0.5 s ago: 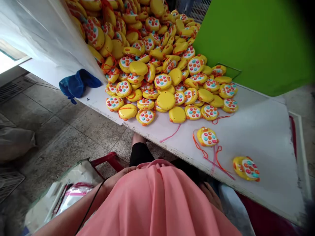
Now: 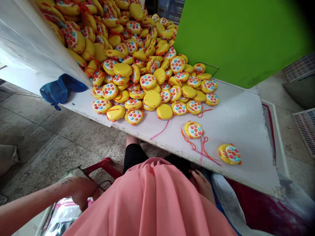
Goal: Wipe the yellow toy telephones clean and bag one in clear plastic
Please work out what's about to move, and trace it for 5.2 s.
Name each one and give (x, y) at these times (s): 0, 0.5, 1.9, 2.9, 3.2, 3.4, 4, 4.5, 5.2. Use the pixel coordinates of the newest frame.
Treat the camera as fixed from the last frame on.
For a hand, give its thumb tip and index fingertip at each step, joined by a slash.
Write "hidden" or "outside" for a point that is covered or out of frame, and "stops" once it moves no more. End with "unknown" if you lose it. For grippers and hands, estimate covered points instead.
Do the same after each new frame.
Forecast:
right hand: (191, 171)/(184, 173) (187, 169)/(186, 171) (243, 207)/(249, 201) (245, 199)/(254, 191) (246, 192)/(257, 186) (237, 186)/(243, 180) (208, 189)/(201, 195) (225, 191)/(211, 188) (195, 183)/(192, 177)

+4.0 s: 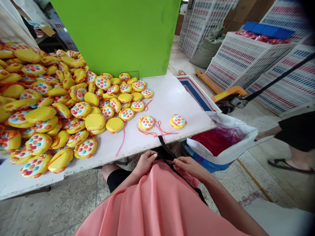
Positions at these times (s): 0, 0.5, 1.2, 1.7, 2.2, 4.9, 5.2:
left hand: (159, 153)/(157, 155) (155, 150)/(161, 157) (154, 147)/(161, 159) (146, 146)/(159, 156) (164, 160)/(165, 160) (158, 176)/(161, 172) (158, 175)/(163, 172)
right hand: (173, 158)/(174, 166) (182, 150)/(179, 155) (165, 161)/(164, 158) (162, 163)/(163, 163) (166, 159)/(167, 159) (216, 141)/(209, 148) (216, 140)/(209, 147)

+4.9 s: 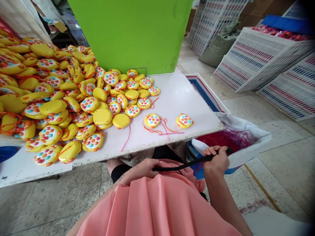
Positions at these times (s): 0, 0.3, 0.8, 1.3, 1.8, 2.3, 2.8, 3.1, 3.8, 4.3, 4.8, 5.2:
yellow duck toy telephone: (185, 121) (185, 121) (185, 121) (185, 121) (185, 121) (185, 121) (185, 121) (185, 121) (180, 120) (170, 112) (158, 136) (151, 140)
left hand: (162, 174)/(165, 171) (163, 174)/(167, 171) (163, 171)/(161, 163) (164, 169)/(164, 164) (163, 167)/(162, 164) (163, 170)/(164, 166) (169, 177)/(173, 175) (171, 175)/(172, 169) (166, 160)/(168, 157) (176, 135)/(167, 120) (153, 134)/(155, 130) (144, 141)/(143, 132)
right hand: (226, 144)/(217, 150) (226, 142)/(217, 149) (218, 145)/(214, 152) (219, 144)/(214, 150) (214, 146)/(213, 153) (183, 166)/(182, 165) (186, 193)/(184, 191) (188, 167)/(185, 167) (178, 124)/(178, 114) (169, 116)/(171, 104) (165, 130)/(160, 131) (157, 135)/(154, 133)

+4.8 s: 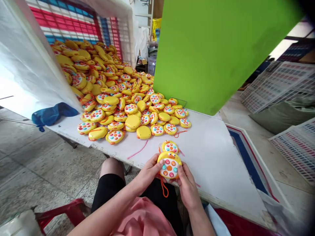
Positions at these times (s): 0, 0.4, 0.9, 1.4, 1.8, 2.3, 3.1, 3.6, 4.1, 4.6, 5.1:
yellow duck toy telephone: (169, 167) (160, 166) (161, 167) (160, 168) (156, 168) (160, 169) (161, 169) (154, 170) (155, 169) (174, 161) (200, 150)
left hand: (165, 160)/(169, 158) (154, 161)/(157, 152) (160, 171)/(159, 153) (157, 164)/(158, 152) (156, 161)/(158, 154) (162, 179)/(158, 152) (154, 164)/(157, 153) (150, 160)/(155, 155) (159, 180)/(156, 153) (171, 156)/(172, 149) (176, 158)/(173, 139)
right hand: (179, 165)/(173, 163) (169, 164)/(166, 160) (164, 164)/(166, 157) (172, 164)/(167, 156) (165, 168)/(164, 156) (173, 164)/(169, 155) (169, 168)/(170, 158) (163, 166)/(165, 155) (164, 166)/(166, 156) (184, 158)/(183, 151) (201, 150)/(204, 147)

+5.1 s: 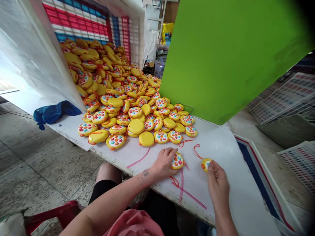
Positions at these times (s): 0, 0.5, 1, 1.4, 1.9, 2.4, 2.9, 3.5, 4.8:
yellow duck toy telephone: (176, 161) (165, 175) (160, 178) (161, 180) (161, 185) (158, 185) (160, 181) (163, 180) hidden
left hand: (181, 172)/(179, 150) (168, 188)/(162, 156) (159, 172)/(160, 163) (160, 177)/(160, 165) (163, 184)/(163, 171) (162, 175)/(161, 174) (152, 164)/(160, 164) (166, 181)/(163, 161) (65, 196)/(72, 190)
right hand: (209, 166)/(212, 161) (172, 172)/(171, 163) (173, 176)/(167, 165) (169, 180)/(169, 166) (170, 185)/(169, 170) (164, 184)/(164, 171) (169, 181)/(171, 167) (178, 178)/(173, 166) unknown

